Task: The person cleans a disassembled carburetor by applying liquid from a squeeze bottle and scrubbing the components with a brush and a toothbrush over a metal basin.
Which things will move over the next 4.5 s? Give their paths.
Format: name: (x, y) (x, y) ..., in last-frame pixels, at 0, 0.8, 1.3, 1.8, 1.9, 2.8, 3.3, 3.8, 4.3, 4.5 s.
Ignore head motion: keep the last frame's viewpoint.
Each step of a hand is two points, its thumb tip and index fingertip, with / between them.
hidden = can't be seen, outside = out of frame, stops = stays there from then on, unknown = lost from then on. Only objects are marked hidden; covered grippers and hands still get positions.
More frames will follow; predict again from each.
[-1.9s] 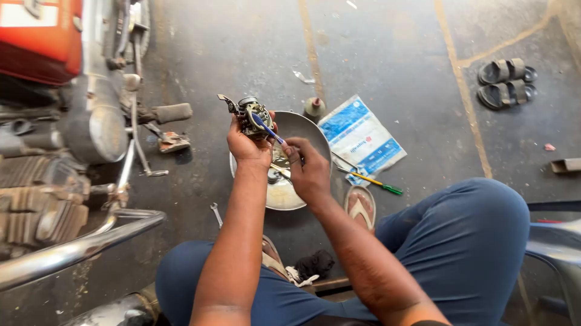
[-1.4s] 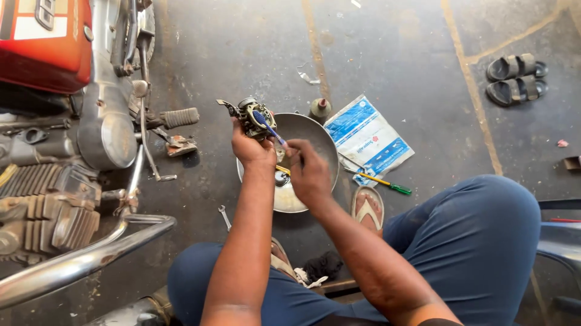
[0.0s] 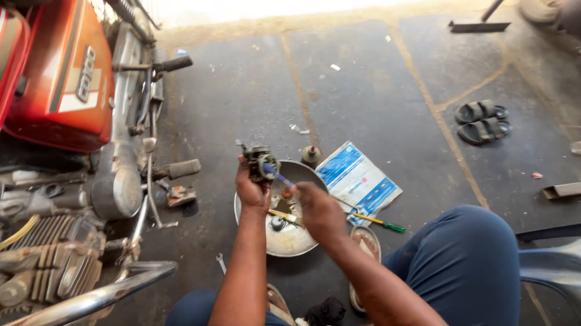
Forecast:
metal carburetor body: (260, 165) (252, 184) (255, 186) (247, 173) (241, 168) (241, 177) (248, 181) (259, 193) (271, 200) (275, 205)
blue toothbrush: (285, 181) (286, 205) (279, 204) (285, 194) (296, 194) (284, 187) (262, 197) (273, 203) (305, 202) (300, 210)
left hand: (240, 160)/(256, 155) (236, 169)/(244, 171) (233, 181)/(237, 181) (228, 157)/(238, 162) (223, 152)/(232, 157) (216, 164)/(229, 164) (225, 173)/(238, 171) (213, 176)/(265, 177) (254, 176)/(278, 181) (257, 177)/(279, 185)
right hand: (299, 194)/(298, 186) (294, 215)/(297, 213) (284, 215)/(288, 216) (298, 214)/(296, 200) (307, 207)/(304, 201) (296, 197)/(296, 192) (275, 210)/(277, 204) (295, 212)/(290, 204) (321, 203)/(321, 198) (304, 210)/(305, 204)

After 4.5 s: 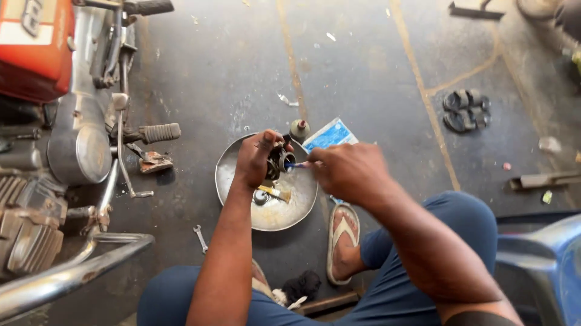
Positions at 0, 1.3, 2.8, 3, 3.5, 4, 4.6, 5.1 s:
metal carburetor body: (280, 159) (263, 138) (259, 140) (262, 139) (262, 140) (268, 142) (271, 149) (271, 150)
blue toothbrush: (306, 165) (299, 143) (302, 151) (300, 147) (310, 148) (299, 150) (303, 150) (306, 150)
left hand: (268, 128)/(284, 141) (237, 112)/(260, 116) (231, 111)/(266, 126) (237, 108)/(263, 125) (218, 115)/(268, 124) (233, 114)/(279, 131) (245, 113)/(283, 139) (245, 114)/(283, 141)
right hand: (311, 165)/(311, 160) (314, 148)/(313, 147) (314, 155)/(317, 152) (307, 148)/(312, 146) (325, 155)/(324, 152) (311, 160)/(312, 153) (316, 153)/(318, 149) (318, 157)/(318, 152)

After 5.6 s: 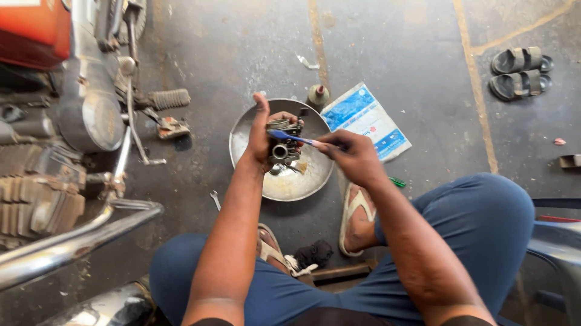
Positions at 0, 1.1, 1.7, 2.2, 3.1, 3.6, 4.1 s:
metal carburetor body: (284, 140) (288, 139) (284, 140) (271, 131) (252, 112) (256, 125) hidden
blue toothbrush: (300, 139) (314, 149) (304, 158) (306, 143) (299, 156) hidden hidden
squeeze bottle with red nozzle: (319, 95) (319, 95) (319, 95) (319, 95) (319, 95) (320, 86) (317, 134)
left hand: (250, 97)/(294, 125) (262, 94)/(293, 132) (259, 92)/(288, 129) (243, 95)/(280, 120) (223, 96)/(248, 101) (242, 112)/(246, 110) (286, 141)/(278, 118)
right hand: (318, 147)/(320, 142) (332, 148)/(330, 143) (327, 155)/(328, 149) (319, 156)/(321, 153) (311, 138)/(314, 135) (316, 97)/(319, 90) (311, 130)/(313, 122)

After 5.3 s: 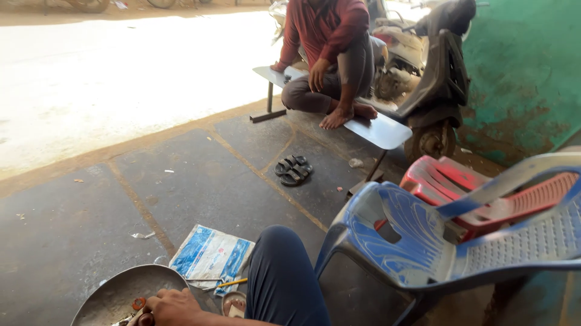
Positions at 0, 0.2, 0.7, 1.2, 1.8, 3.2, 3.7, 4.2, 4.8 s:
metal carburetor body: hidden hidden hidden hidden (135, 266) (116, 266) (114, 264) (118, 263) (122, 262)
squeeze bottle with red nozzle: (150, 317) (149, 316) (147, 281) (155, 249) (193, 218) (58, 228) (66, 226) (70, 222) (67, 220)
left hand: (147, 303)/(117, 295) (148, 294)/(116, 290) (143, 267)/(117, 269) (145, 282)/(148, 261) (108, 261)/(128, 255) (86, 266)/(97, 261) (90, 262)/(99, 257) (92, 264)/(104, 258) (101, 258)/(108, 255)
right hand: (145, 323)/(150, 311) (157, 302)/(166, 294) (161, 253)/(140, 260) (175, 243)/(154, 248) (214, 221)/(208, 218) (93, 243)/(89, 190) (98, 240)/(97, 187) (101, 236)/(104, 183) (99, 234)/(100, 182)

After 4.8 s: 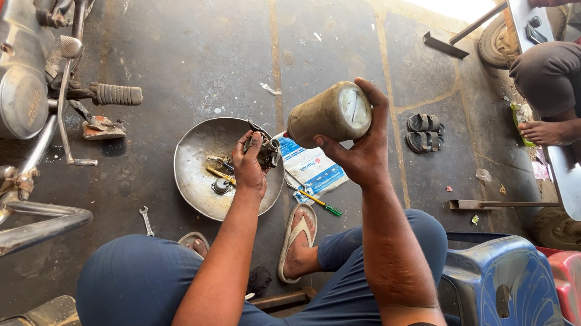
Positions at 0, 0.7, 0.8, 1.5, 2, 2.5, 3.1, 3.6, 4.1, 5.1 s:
metal carburetor body: (265, 150) (270, 149) (271, 150) (276, 150) (276, 150) (276, 149) (279, 149) (269, 142) (274, 146) (277, 152)
left hand: (255, 135)/(254, 131) (262, 137)/(258, 132) (263, 138)/(260, 132) (294, 161)/(280, 137) (294, 163)/(282, 138) (292, 162)/(282, 137) (298, 161)/(282, 137) (287, 148)/(270, 129) (263, 139)/(258, 136) (265, 140)/(260, 140)
right hand: (316, 139)/(361, 83) (321, 135)/(368, 80) (322, 135)/(370, 78) (325, 136)/(373, 79) (323, 141)/(366, 82) (320, 143)/(361, 83) (323, 138)/(364, 82) (319, 136)/(364, 79) (316, 136)/(360, 84) (309, 137)/(343, 90)

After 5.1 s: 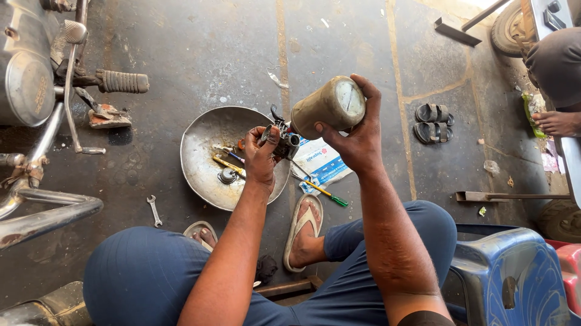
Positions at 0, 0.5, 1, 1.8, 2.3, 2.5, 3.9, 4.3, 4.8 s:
metal carburetor body: (284, 141) (279, 140) (267, 142) (267, 140) (266, 137) (263, 136) (269, 137) (270, 138) (266, 142)
left hand: (273, 129)/(267, 129) (265, 127)/(262, 128) (244, 126)/(264, 127) (249, 123)/(259, 122) (246, 121)/(261, 126) (256, 120)/(253, 120) (249, 121)/(274, 128) (250, 122)/(275, 130) (251, 122)/(267, 133)
right hand: (318, 126)/(355, 77) (323, 121)/(365, 72) (324, 127)/(369, 72) (322, 131)/(367, 80) (314, 136)/(359, 85) (314, 137)/(360, 88) (319, 136)/(365, 85) (320, 132)/(367, 83) (328, 126)/(365, 92)

